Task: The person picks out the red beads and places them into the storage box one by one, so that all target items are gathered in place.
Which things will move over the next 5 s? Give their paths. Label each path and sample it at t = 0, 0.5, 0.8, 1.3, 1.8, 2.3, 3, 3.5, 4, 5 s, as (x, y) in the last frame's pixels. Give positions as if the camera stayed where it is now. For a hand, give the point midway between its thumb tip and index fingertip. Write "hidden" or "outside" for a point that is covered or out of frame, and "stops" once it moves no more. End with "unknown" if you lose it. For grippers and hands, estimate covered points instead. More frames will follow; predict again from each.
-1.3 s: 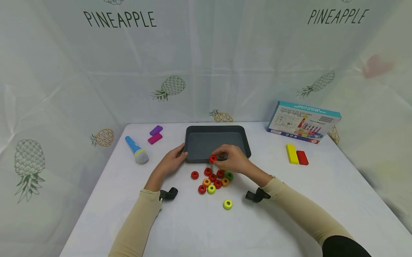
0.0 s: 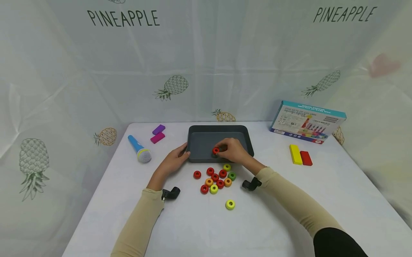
right hand: (217, 153) (217, 153) (218, 153) (218, 153) (219, 153) (220, 150) (222, 162) (220, 178) (220, 186) (220, 188)

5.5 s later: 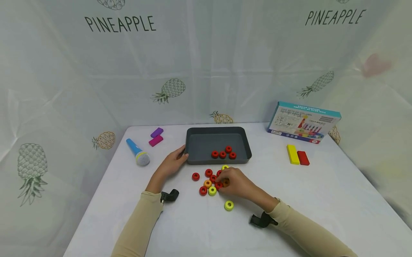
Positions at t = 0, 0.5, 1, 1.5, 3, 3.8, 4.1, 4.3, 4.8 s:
red ring bead: (219, 186) (219, 184) (220, 176) (219, 170) (219, 151) (217, 146) stops
right hand: (217, 189) (218, 187) (219, 179) (220, 173) (220, 152) (218, 147) stops

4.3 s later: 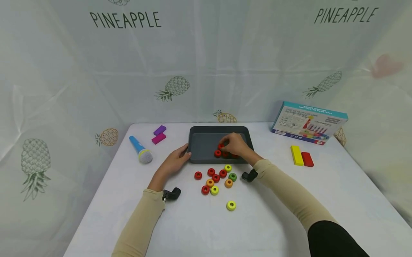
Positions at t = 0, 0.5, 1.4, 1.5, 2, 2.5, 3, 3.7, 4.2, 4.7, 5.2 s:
right hand: (221, 147) (222, 147) (219, 149) (218, 150) (211, 165) (205, 182) (202, 191) stops

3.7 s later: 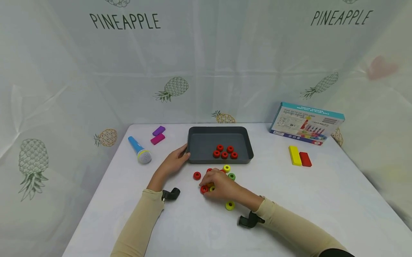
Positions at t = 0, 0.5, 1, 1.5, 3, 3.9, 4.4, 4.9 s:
red ring bead: (204, 189) (204, 189) (204, 190) (203, 187) (206, 158) (206, 152) stops
right hand: (202, 194) (202, 194) (202, 194) (201, 192) (205, 161) (205, 154) stops

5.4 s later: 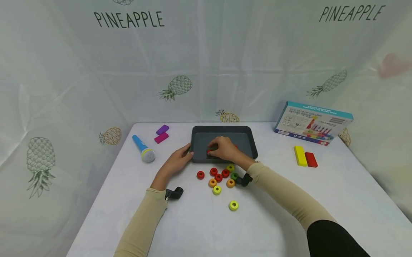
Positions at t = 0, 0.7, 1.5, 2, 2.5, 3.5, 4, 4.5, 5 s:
red ring bead: (200, 175) (200, 175) (200, 175) (200, 175) (199, 174) (203, 163) (208, 150) (212, 143) (211, 142)
right hand: (208, 151) (205, 161) (198, 178) (199, 178) (199, 176) (203, 165) (208, 151) (213, 144) (213, 142)

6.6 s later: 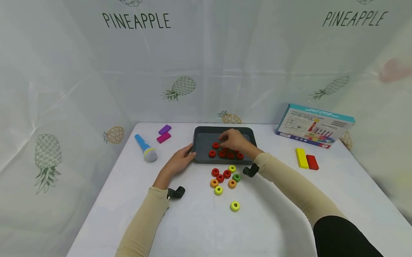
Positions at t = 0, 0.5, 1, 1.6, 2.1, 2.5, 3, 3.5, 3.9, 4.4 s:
red ring bead: (227, 173) (227, 173) (227, 173) (227, 173) (227, 173) (227, 173) (227, 173) (227, 170) (228, 163) (230, 149)
right hand: (220, 143) (221, 147) (223, 156) (226, 172) (226, 176) (226, 177) (226, 177) (227, 173) (228, 167) (231, 151)

